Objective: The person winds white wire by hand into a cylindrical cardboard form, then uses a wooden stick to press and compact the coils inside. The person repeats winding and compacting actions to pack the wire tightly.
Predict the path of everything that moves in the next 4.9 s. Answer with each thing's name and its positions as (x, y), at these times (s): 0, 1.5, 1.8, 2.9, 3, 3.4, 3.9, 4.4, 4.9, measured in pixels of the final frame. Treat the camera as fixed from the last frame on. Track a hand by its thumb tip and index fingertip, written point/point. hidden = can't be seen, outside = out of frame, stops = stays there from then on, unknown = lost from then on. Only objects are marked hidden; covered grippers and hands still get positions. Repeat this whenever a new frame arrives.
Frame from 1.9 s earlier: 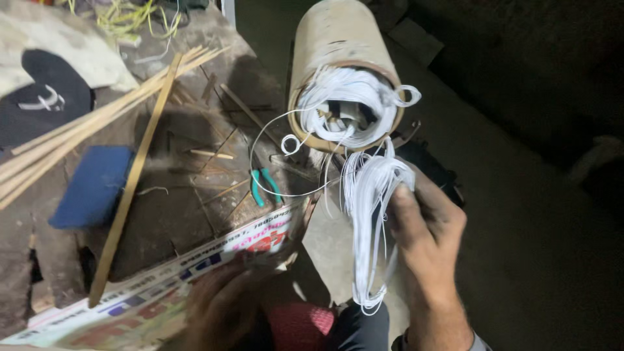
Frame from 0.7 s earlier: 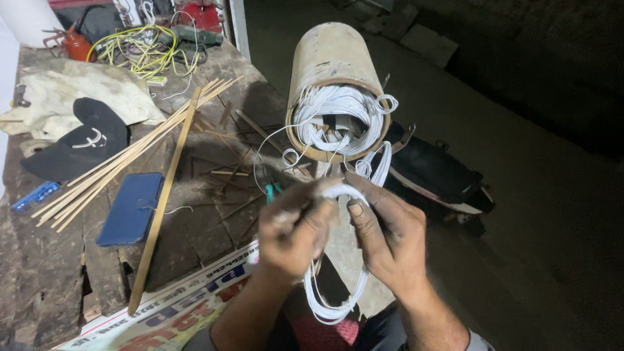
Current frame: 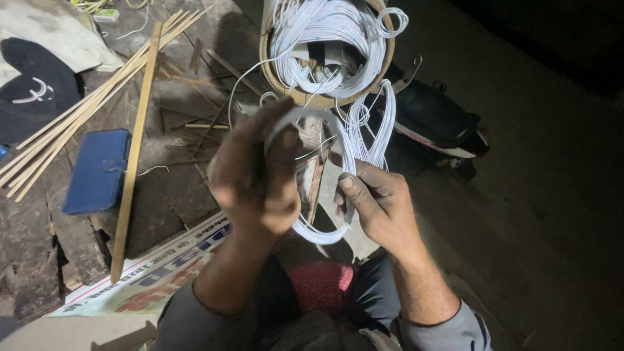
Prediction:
long coil of white wire: (312, 175) (316, 168) (308, 162) (331, 169) (331, 172) (320, 191) (316, 176) (303, 161) (309, 161)
left hand: (283, 130)/(276, 106) (251, 55)/(259, 37) (252, 46)/(262, 51) (299, 117)/(280, 84) (294, 122)/(276, 94) (298, 105)/(294, 87) (274, 115)/(285, 91) (296, 127)/(284, 101) (304, 133)/(296, 107)
right hand: (341, 178)/(330, 177) (329, 185)/(319, 165) (348, 158)/(340, 140) (356, 127)/(366, 101) (354, 130)/(363, 108) (374, 145)/(382, 116) (343, 93)/(342, 64) (341, 70)/(349, 50) (342, 74)/(353, 56)

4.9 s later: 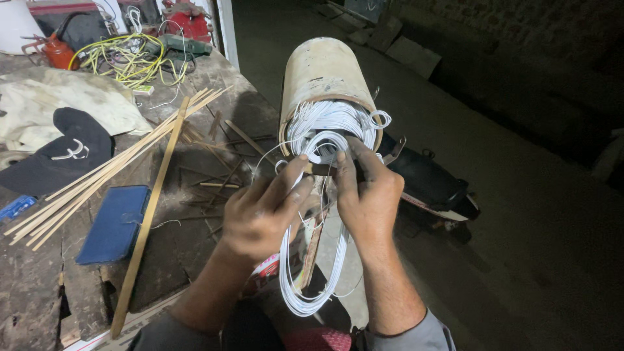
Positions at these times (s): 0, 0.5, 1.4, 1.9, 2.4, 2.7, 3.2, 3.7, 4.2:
long coil of white wire: (315, 222) (322, 221) (328, 215) (331, 217) (324, 219) (328, 219) (324, 200) (329, 195) (333, 197)
left hand: (311, 199)/(307, 180) (300, 185)/(311, 161) (297, 193)/(302, 161) (296, 197)/(301, 175) (303, 209)/(308, 171) (296, 212)/(305, 179) (308, 173)/(306, 158) (308, 172)/(305, 166) (304, 184)/(299, 179)
right hand: (342, 155)/(350, 141) (347, 193)/(360, 160) (334, 183)/(344, 145) (365, 196)/(350, 153) (359, 174)/(349, 143) (360, 196)/(352, 153) (355, 179)/(348, 141) (355, 172)/(348, 144) (351, 191)/(360, 164)

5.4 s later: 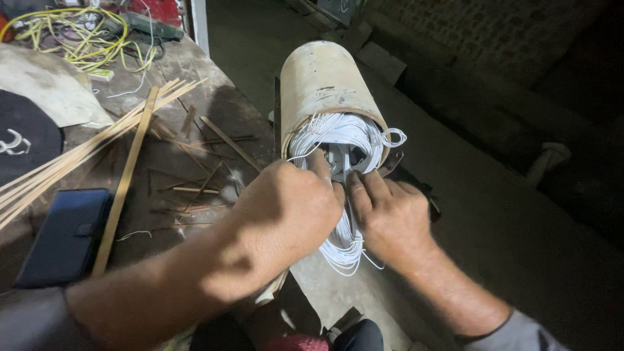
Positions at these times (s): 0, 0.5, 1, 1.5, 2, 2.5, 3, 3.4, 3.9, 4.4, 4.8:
long coil of white wire: (341, 216) (347, 211) (343, 207) (334, 203) (325, 191) (328, 188) (331, 183) (327, 181) (334, 174) (332, 173) (361, 183)
left hand: (316, 205)/(315, 188) (323, 197)/(318, 179) (304, 194)/(311, 172) (299, 214)/(311, 185) (298, 191)/(296, 181) (298, 196)/(319, 169) (279, 199)/(309, 175) (287, 175)/(307, 160) (305, 208)/(324, 176) (390, 52)/(381, 42) (408, 103)/(385, 100)
right hand: (358, 201)/(355, 173) (356, 200)/(353, 169) (366, 193)/(357, 166) (354, 215)/(351, 165) (352, 201)/(347, 166) (355, 212)/(350, 174) (358, 210)/(352, 180) (330, 204)/(337, 173) (343, 203)/(352, 170) (343, 198)/(342, 172) (382, 201)/(378, 179)

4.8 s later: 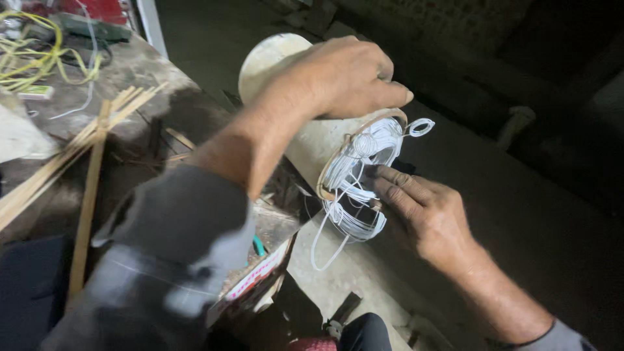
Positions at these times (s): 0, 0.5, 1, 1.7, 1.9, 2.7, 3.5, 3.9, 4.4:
long coil of white wire: (359, 187) (361, 182) (354, 176) hidden hidden (338, 179) (329, 178) stops
left hand: (403, 94)/(373, 92) (396, 107)/(371, 106) (399, 112)/(375, 103) (404, 115)/(383, 102) (409, 114)/(388, 98) (374, 98)/(363, 101) (378, 94)/(364, 100) (376, 93)/(361, 98) (371, 90)/(357, 94)
right hand: (383, 204)/(377, 181) (396, 189)/(383, 171) (380, 188)/(373, 174) (380, 181)/(379, 164) (386, 188)/(375, 162) (350, 213)/(358, 176) (311, 213)/(324, 194) (315, 207)/(325, 196) (301, 204)/(330, 167)

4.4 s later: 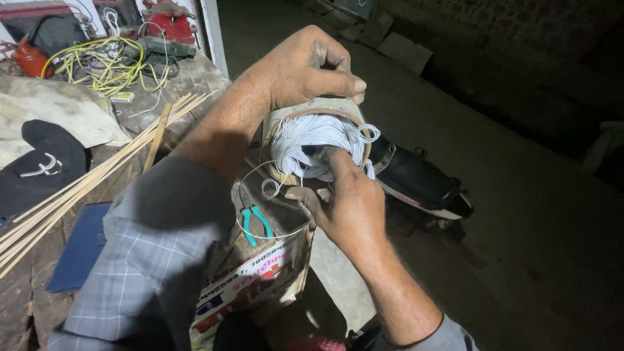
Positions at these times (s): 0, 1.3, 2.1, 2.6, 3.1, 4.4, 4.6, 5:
long coil of white wire: (316, 170) (306, 169) (305, 166) (308, 167) (306, 166) (302, 163) stops
left hand: (358, 89)/(350, 94) (300, 178)/(316, 187) (302, 183)/(303, 182) (302, 189)/(300, 180) (263, 172)/(231, 128) (281, 193)/(279, 191) (281, 183)/(275, 182) (258, 213)/(281, 182)
right hand: (293, 191)/(322, 159) (331, 204)/(303, 149) (321, 198)/(327, 143) (315, 197)/(320, 144) (309, 188)/(312, 146) (318, 182)/(317, 161) (321, 177)/(321, 165) (319, 190)/(326, 175)

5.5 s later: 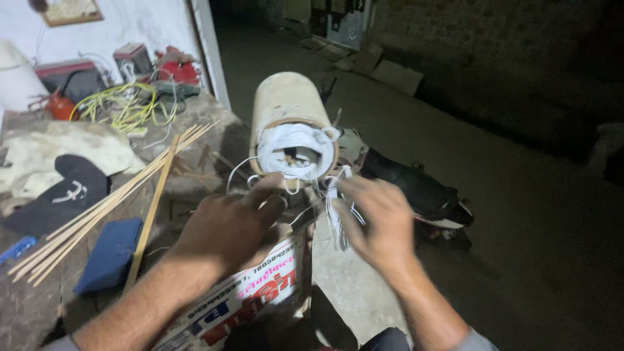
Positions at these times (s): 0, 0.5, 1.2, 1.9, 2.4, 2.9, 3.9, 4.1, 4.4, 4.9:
beige cylindrical housing with white windings: (293, 127) (293, 127) (293, 127) (292, 127) (313, 123) (311, 115) (283, 110) stops
left hand: (271, 233)/(278, 206) (287, 197)/(290, 183) (270, 188)/(257, 183) (204, 120)/(210, 122) (233, 137)/(221, 120) (250, 159)/(238, 147) (341, 220)/(331, 210) (335, 217)/(327, 211) (321, 212)/(317, 206) (311, 216)/(305, 210)
right hand: (338, 206)/(342, 185) (338, 219)/(340, 207) (348, 191)/(358, 176) (322, 162)/(339, 130) (363, 127)/(362, 107) (387, 113)/(393, 102) (306, 156)/(305, 132) (301, 153)/(300, 130) (296, 166)/(295, 148) (292, 161)/(293, 142)

